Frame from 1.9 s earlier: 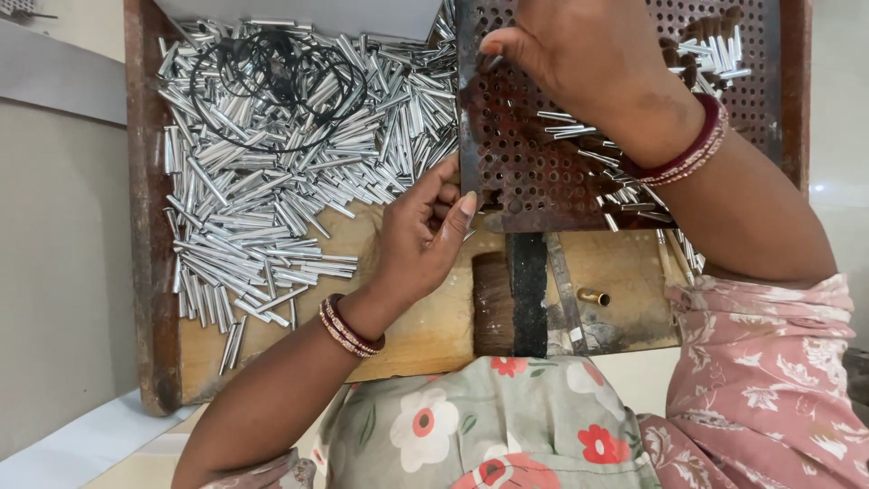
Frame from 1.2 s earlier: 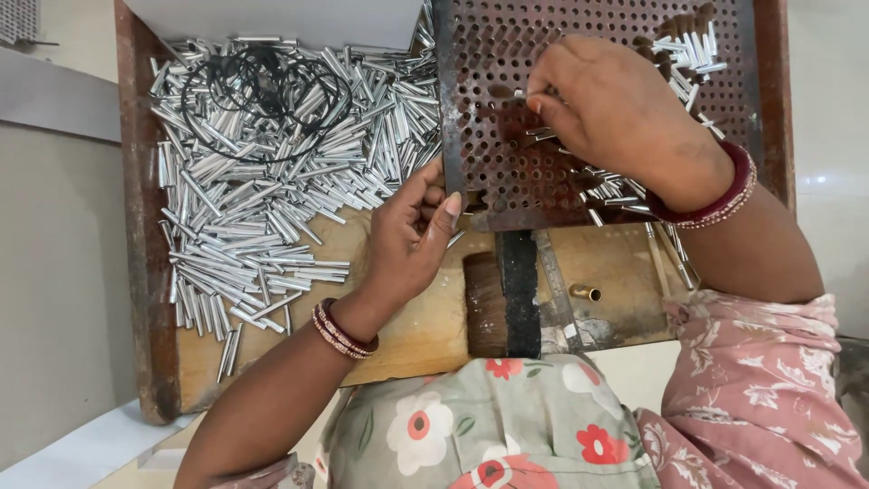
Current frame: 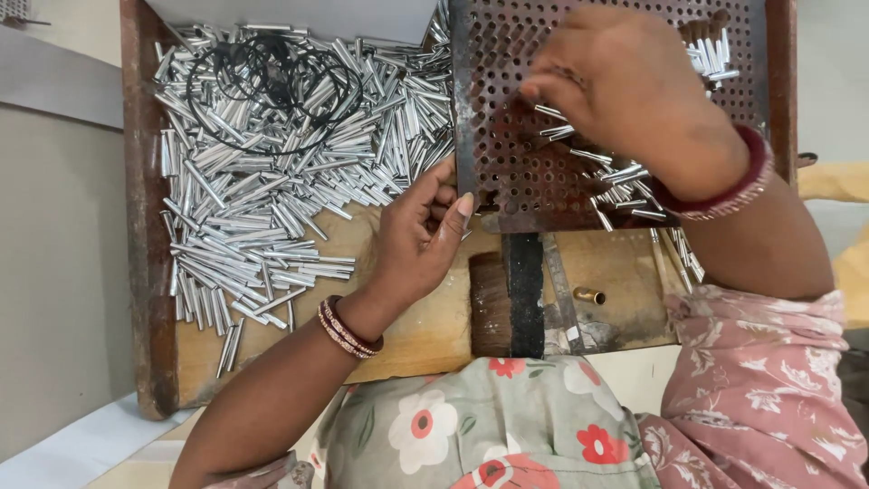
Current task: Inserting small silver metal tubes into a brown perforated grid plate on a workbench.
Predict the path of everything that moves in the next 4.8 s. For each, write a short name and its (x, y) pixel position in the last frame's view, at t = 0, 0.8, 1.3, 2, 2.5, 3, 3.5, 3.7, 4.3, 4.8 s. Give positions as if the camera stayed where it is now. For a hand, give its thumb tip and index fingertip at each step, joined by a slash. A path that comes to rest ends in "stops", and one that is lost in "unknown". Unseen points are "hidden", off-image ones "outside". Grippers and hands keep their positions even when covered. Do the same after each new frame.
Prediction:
silver tube with brown bristles: (543, 109) (511, 68) (493, 66) hidden hidden hidden hidden hidden hidden hidden
silver tube with brown bristles: (550, 132) (550, 132) (550, 132) (557, 61) (537, 52) hidden hidden hidden hidden hidden
silver tube with brown bristles: hidden hidden hidden (547, 116) (547, 116) (547, 116) (567, 55) (561, 49) hidden hidden
right hand: (524, 91)/(551, 76) (533, 61)/(548, 57) (502, 65)/(547, 50) (575, 60)/(584, 51) (562, 33)/(570, 38) (532, 78)/(561, 63) (594, 48)/(603, 49) (588, 39)/(592, 41) (555, 68)/(588, 51) (601, 131)/(612, 120)

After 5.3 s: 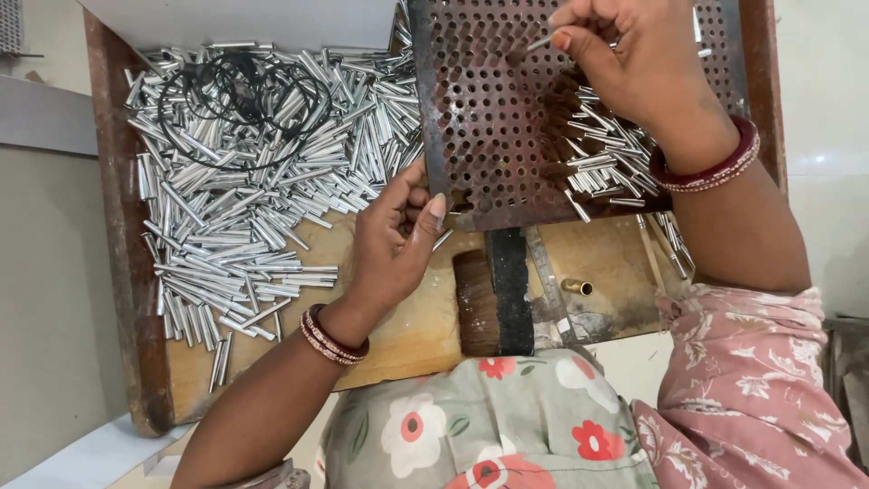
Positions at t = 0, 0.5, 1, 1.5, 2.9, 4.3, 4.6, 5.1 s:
silver tube with brown bristles: (535, 45) (498, 55) hidden hidden hidden hidden hidden hidden
silver tube with brown bristles: hidden hidden hidden hidden (548, 133) (566, 43) (560, 52) hidden
right hand: (562, 34)/(564, 29) (500, 38)/(553, 26) (553, 62)/(576, 53) (572, 203)/(586, 166) (590, 56)/(595, 52) (596, 28)/(598, 31) (593, 36)/(599, 42) (545, 49)/(579, 32)

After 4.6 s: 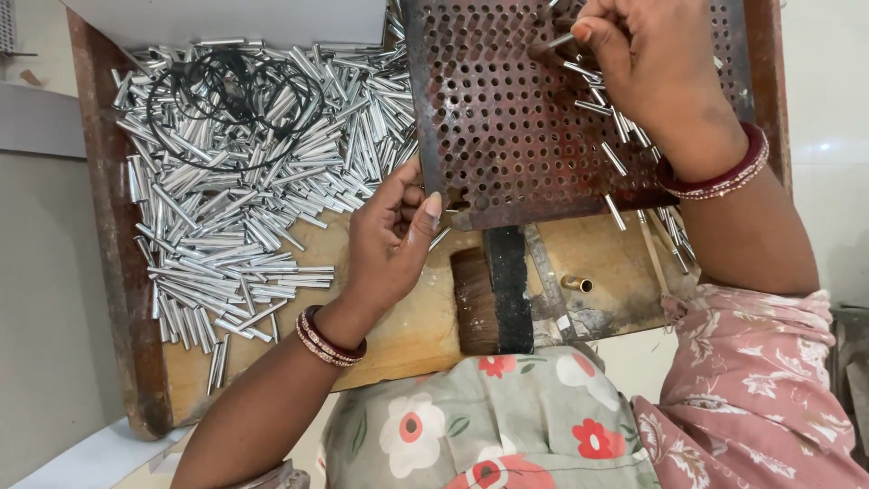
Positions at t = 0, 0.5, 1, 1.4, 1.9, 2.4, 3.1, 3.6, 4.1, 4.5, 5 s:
silver tube with brown bristles: hidden hidden (582, 73) (542, 54) hidden hidden hidden hidden hidden hidden hidden
silver tube with brown bristles: hidden hidden hidden hidden hidden (540, 131) (520, 48) (490, 63) hidden hidden hidden
silver tube with brown bristles: hidden hidden hidden hidden hidden hidden hidden hidden (548, 51) (543, 67) (514, 61)
right hand: (588, 26)/(594, 32) (538, 40)/(574, 23) (599, 88)/(612, 86) (567, 38)/(577, 43) (546, 50)/(588, 31) (558, 137)/(573, 125) (535, 48)/(544, 46) (503, 55)/(534, 46) (572, 36)/(567, 27) (567, 72)/(574, 60) (540, 45)/(551, 47)

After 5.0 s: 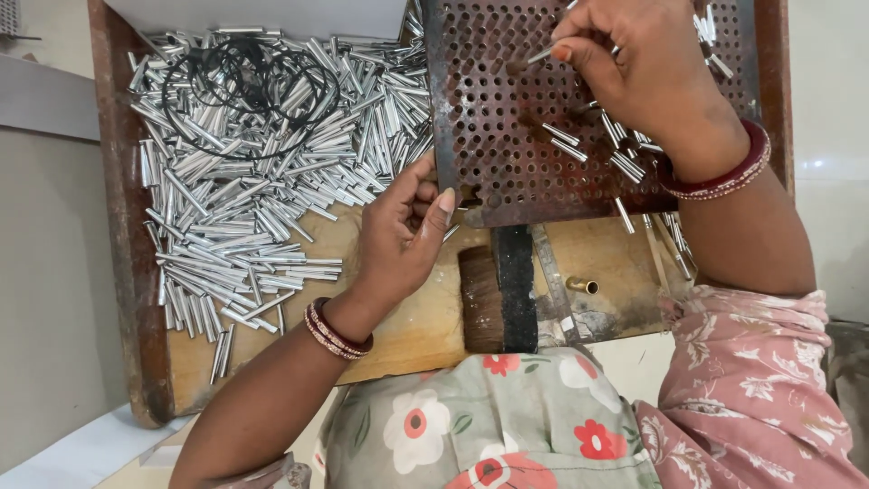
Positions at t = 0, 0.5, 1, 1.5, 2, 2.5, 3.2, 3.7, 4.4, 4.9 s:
silver tube with brown bristles: (555, 132) (555, 132) (561, 52) (538, 57) hidden hidden hidden hidden hidden hidden
silver tube with brown bristles: (563, 147) (563, 147) (563, 147) (563, 147) (563, 147) (567, 127) (560, 54) hidden hidden hidden
silver tube with brown bristles: hidden hidden hidden hidden hidden hidden (596, 94) (601, 92) (526, 61) (498, 61)
right hand: (560, 45)/(571, 47) (529, 94)/(564, 75) (574, 69)/(587, 61) (546, 50)/(577, 43) (519, 69)/(564, 56) (589, 136)/(604, 131) (572, 47)/(607, 40) (618, 100)/(628, 82) (546, 54)/(554, 47) (513, 45)/(539, 38)

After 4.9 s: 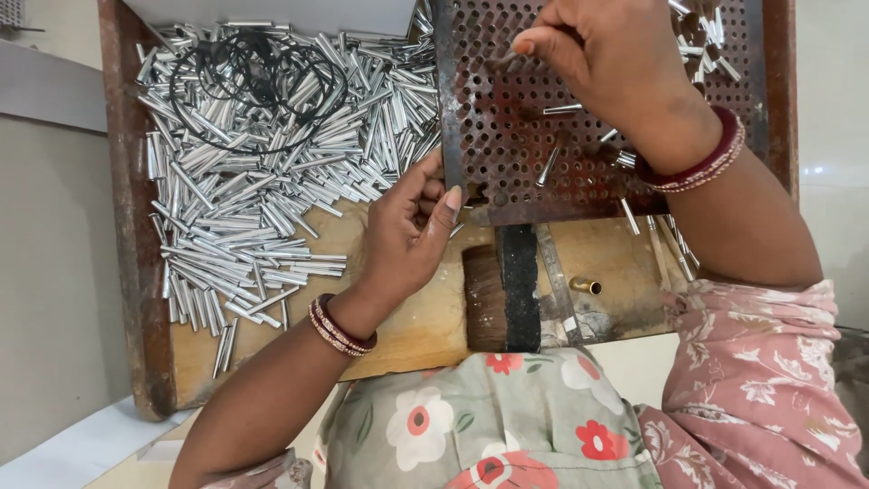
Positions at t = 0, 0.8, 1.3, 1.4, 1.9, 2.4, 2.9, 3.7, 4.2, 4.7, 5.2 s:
silver tube with brown bristles: (555, 110) (541, 84) (494, 74) (487, 73) hidden hidden hidden hidden hidden hidden hidden
silver tube with brown bristles: (550, 162) (550, 162) (550, 162) (550, 162) (550, 162) (520, 98) (492, 86) hidden hidden hidden hidden
silver tube with brown bristles: hidden hidden hidden hidden hidden hidden hidden hidden (585, 117) (573, 99) (558, 77)
right hand: (520, 45)/(546, 39) (560, 96)/(570, 85) (514, 61)/(534, 56) (501, 63)/(535, 54) (532, 116)/(532, 82) (550, 104)/(539, 87) (513, 72)/(536, 71) (642, 146)/(627, 111) (599, 131)/(607, 110) (583, 108)/(582, 89) (569, 96)/(581, 84)

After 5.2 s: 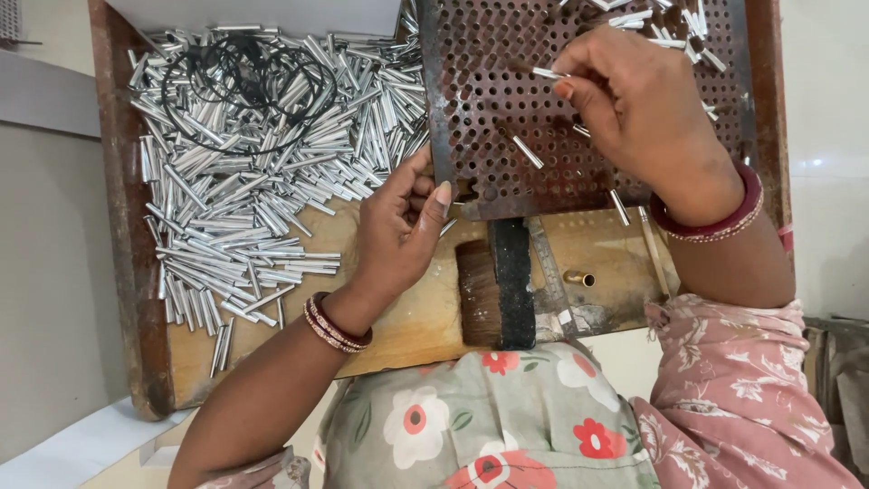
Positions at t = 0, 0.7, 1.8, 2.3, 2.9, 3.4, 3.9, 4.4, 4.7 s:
silver tube with brown bristles: (540, 72) (462, 106) hidden hidden hidden hidden hidden hidden hidden
silver tube with brown bristles: (523, 147) (523, 147) (486, 110) hidden hidden hidden hidden hidden hidden
silver tube with brown bristles: hidden hidden hidden hidden (573, 127) (505, 111) hidden hidden hidden
silver tube with brown bristles: (618, 204) (618, 204) (618, 204) (618, 204) (618, 204) (618, 204) (614, 203) (610, 201) (522, 168)
right hand: (552, 91)/(563, 78) (475, 95)/(517, 77) (512, 97)/(520, 91) (450, 119)/(502, 90) (589, 130)/(606, 131) (526, 100)/(537, 94) (490, 120)/(521, 90) (612, 207)/(626, 197) (545, 168)/(549, 153)

